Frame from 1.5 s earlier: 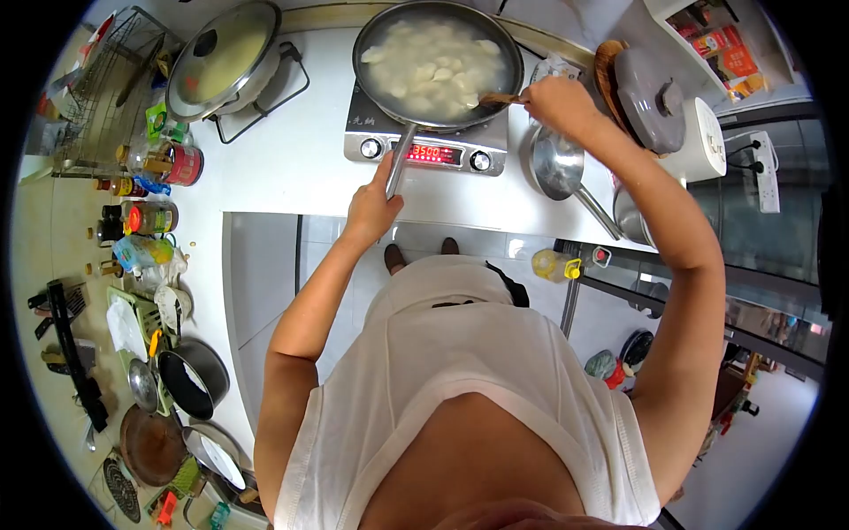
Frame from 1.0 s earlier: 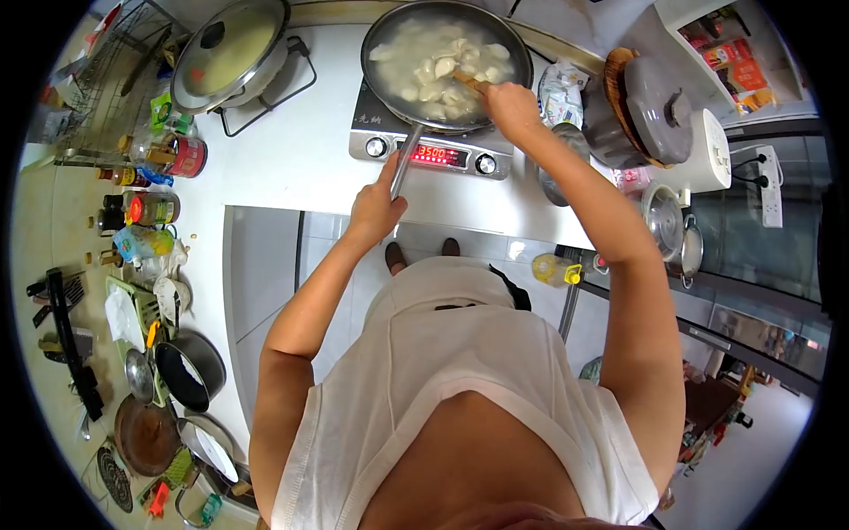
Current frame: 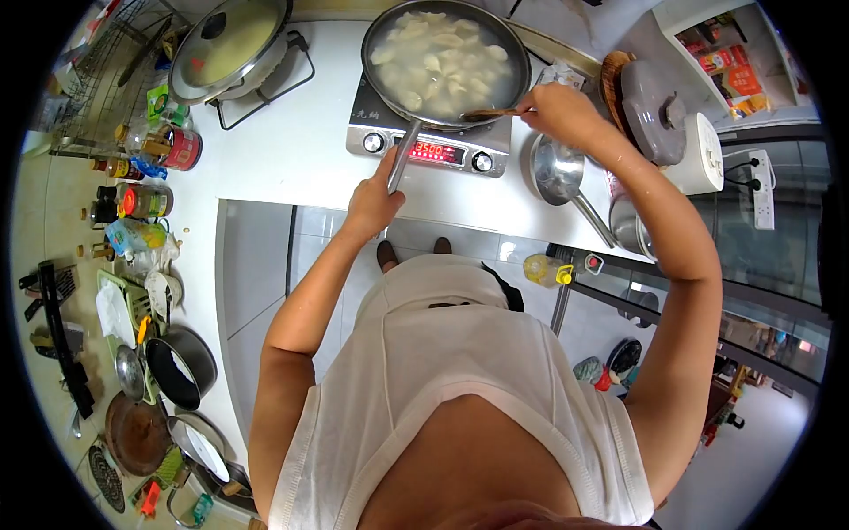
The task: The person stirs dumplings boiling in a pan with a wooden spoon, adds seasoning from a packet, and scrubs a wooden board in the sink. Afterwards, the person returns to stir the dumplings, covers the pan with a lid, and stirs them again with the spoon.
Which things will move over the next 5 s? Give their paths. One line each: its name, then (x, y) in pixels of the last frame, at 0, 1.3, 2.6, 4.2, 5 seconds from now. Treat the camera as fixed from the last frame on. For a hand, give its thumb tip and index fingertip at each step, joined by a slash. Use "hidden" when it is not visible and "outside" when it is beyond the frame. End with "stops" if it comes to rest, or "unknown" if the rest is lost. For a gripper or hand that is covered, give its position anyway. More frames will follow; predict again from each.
wooden spoon: (501, 113) (536, 97) (542, 95) (531, 108) (498, 113)
right hand: (530, 115)/(527, 114) (563, 93)/(560, 92) (576, 98)/(575, 94) (567, 106)/(563, 102) (530, 111)/(530, 111)

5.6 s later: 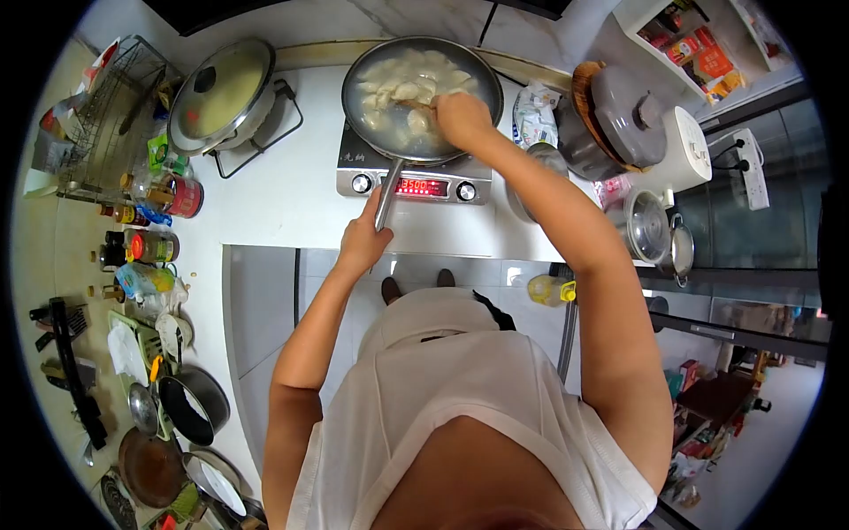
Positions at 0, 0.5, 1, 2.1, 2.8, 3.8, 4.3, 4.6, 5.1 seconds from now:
wooden spoon: (427, 107) (473, 73) (527, 128) (457, 86) (571, 149) (552, 196) stops
left hand: (384, 233)/(376, 186) (385, 232)/(375, 186) (385, 233)/(376, 186) (385, 231)/(376, 185) (381, 232)/(377, 187) (385, 232)/(375, 189) (361, 208)/(350, 191) (284, 157)/(277, 148) (217, 90)/(189, 86)
right hand: (443, 113)/(446, 115) (515, 86)/(512, 83) (557, 133)/(557, 128) (486, 102)/(482, 93) (602, 188)/(603, 179) (578, 226)/(580, 218) (579, 212)/(577, 205) (579, 213)/(578, 202) (581, 226)/(583, 208)

